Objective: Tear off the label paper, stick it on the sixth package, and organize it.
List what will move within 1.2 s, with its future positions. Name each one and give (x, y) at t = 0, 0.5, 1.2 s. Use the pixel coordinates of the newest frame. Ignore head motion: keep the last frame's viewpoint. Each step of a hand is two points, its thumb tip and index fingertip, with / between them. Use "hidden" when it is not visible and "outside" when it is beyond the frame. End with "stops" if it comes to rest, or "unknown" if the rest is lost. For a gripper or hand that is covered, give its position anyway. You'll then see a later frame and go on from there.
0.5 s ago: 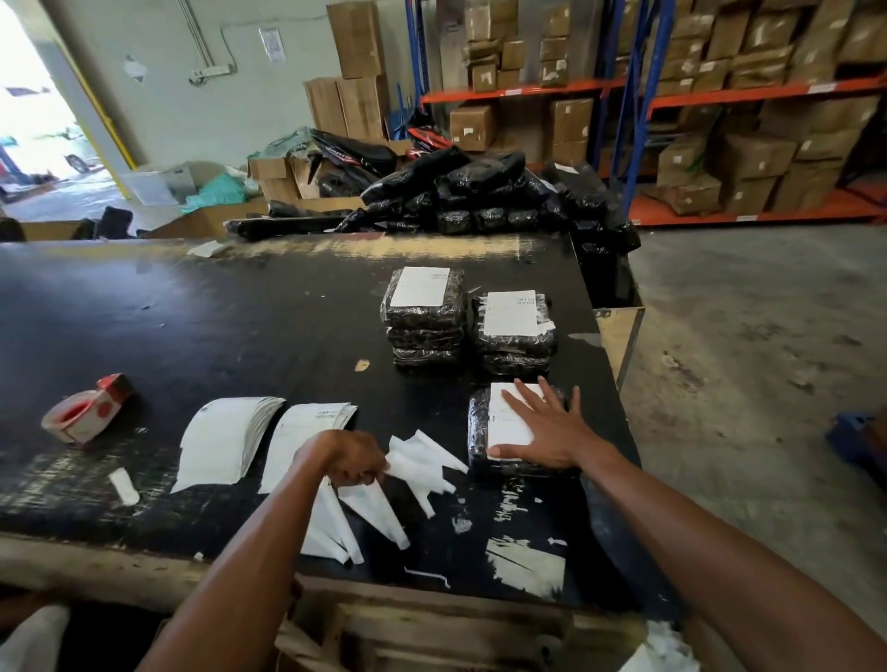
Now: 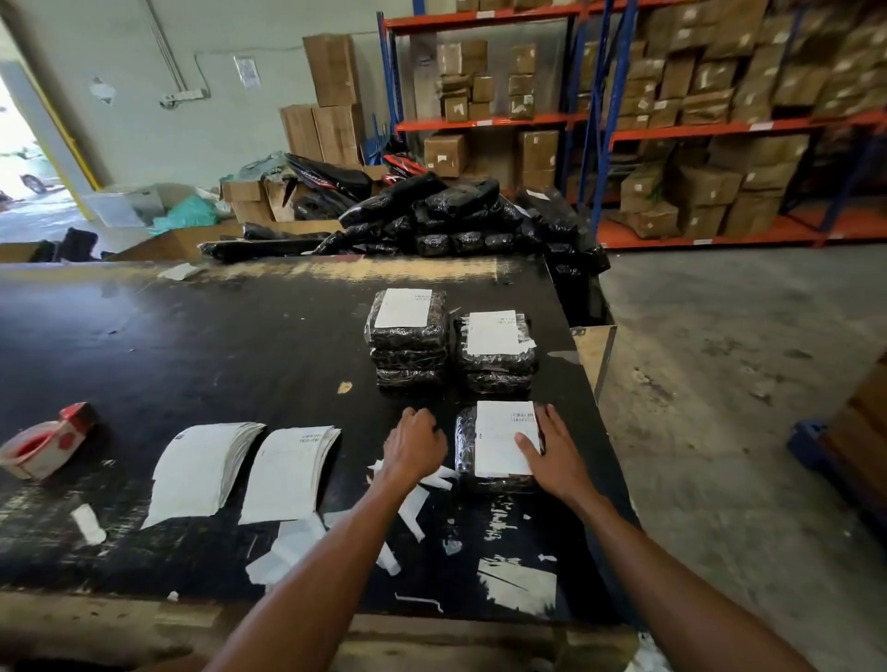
black plastic-wrapped package with white label: (502, 443) (514, 441) (506, 293)
left hand: (433, 433)/(425, 434) (484, 429)/(462, 439) (468, 287)/(466, 299)
right hand: (518, 435)/(539, 406) (545, 431)/(557, 418) (536, 279)/(549, 279)

